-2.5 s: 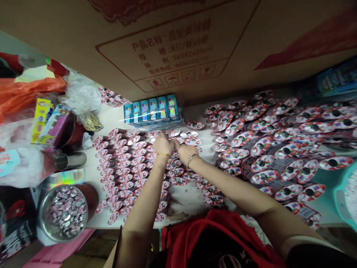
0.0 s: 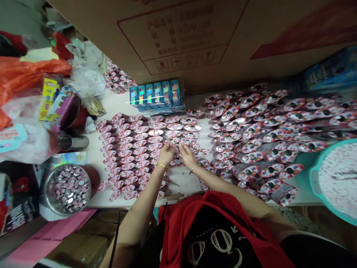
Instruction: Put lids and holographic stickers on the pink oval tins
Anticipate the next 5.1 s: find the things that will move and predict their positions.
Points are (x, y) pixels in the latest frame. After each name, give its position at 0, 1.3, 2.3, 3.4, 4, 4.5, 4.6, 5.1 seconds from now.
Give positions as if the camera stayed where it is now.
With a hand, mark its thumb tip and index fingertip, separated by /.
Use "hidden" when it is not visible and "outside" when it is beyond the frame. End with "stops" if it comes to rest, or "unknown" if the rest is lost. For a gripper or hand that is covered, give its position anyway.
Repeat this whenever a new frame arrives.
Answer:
handful of small pink and silver lids: (181, 154) (185, 164) (188, 175) (189, 177) hidden hidden hidden hidden
left hand: (175, 147)/(174, 146) (173, 149)/(171, 149) (187, 177)/(190, 175) (188, 172)/(188, 168) (176, 168)/(177, 167) (176, 161)/(174, 160) (176, 161)/(172, 161) (176, 159)/(167, 151)
right hand: (179, 144)/(177, 147) (183, 149)/(180, 154) (184, 157)/(184, 174) (192, 157)/(182, 169) (188, 159)/(183, 162) (181, 172)/(178, 161) (181, 173)/(178, 162) (179, 170)/(178, 163)

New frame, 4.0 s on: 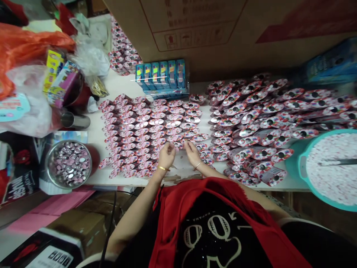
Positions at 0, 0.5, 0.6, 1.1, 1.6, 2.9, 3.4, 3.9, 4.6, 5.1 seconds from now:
handful of small pink and silver lids: hidden hidden hidden hidden hidden hidden hidden hidden (209, 163) (210, 142)
left hand: (175, 149)/(175, 148) (175, 144)/(173, 144) (175, 144)/(171, 144) (174, 143)/(167, 135) (175, 138)/(163, 125) (88, 190)/(92, 185) unknown
right hand: (187, 140)/(182, 144) (179, 154)/(177, 144) (179, 155)/(177, 145) (177, 152)/(177, 147) (179, 136)/(183, 117) (77, 170)/(77, 166) unknown

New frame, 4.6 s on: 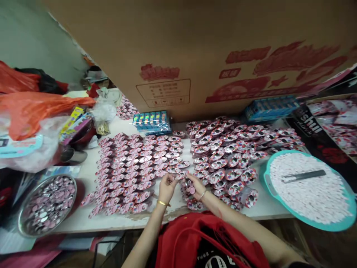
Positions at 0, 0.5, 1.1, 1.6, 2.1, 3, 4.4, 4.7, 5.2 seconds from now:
handful of small pink and silver lids: (190, 187) (189, 167) (186, 157) (184, 154) (184, 154) (181, 156) (182, 159) (182, 159) (181, 164)
left hand: (179, 178)/(173, 181) (176, 135)/(176, 133) (180, 135)/(179, 135) (181, 133)/(180, 132) (175, 139)/(174, 141) (179, 151)/(179, 151) (176, 150)/(173, 151) (176, 150)/(171, 151) (173, 155)/(173, 156)
right hand: (185, 172)/(185, 176) (187, 155)/(186, 158) (185, 147)/(183, 150) (184, 144)/(185, 148) (183, 144)/(182, 148) (183, 146)/(183, 150) (183, 151)/(182, 154) (183, 150)/(182, 153) (181, 153)/(180, 158)

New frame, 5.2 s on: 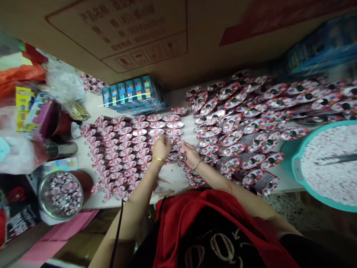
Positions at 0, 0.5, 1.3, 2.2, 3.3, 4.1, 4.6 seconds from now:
handful of small pink and silver lids: (182, 154) (184, 155) (181, 158) (189, 163) (198, 171) hidden hidden
left hand: (171, 140)/(170, 141) (172, 138)/(166, 140) (175, 146)/(174, 146) (188, 162)/(189, 162) (197, 171)/(199, 166) (174, 154)/(170, 156) (183, 162)/(181, 160)
right hand: (181, 140)/(180, 146) (182, 140)/(180, 148) (180, 151)/(178, 146) (189, 152)/(188, 146) (199, 152)/(195, 158) (181, 164)/(176, 152) (184, 160)/(183, 152)

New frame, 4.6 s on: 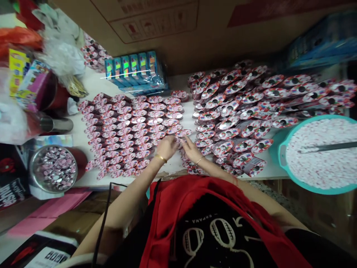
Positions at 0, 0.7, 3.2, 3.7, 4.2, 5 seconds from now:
handful of small pink and silver lids: hidden hidden hidden hidden (151, 184) (201, 166)
right hand: (180, 141)/(180, 136) (181, 154)/(184, 143) unknown

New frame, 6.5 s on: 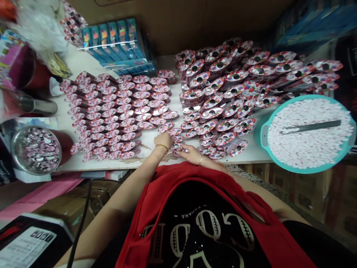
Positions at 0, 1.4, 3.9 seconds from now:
left hand: (176, 137)/(170, 139) (177, 145)/(172, 144) outside/(9, 162)
right hand: (176, 151)/(178, 152) (181, 157)/(178, 146) (25, 168)/(21, 162)

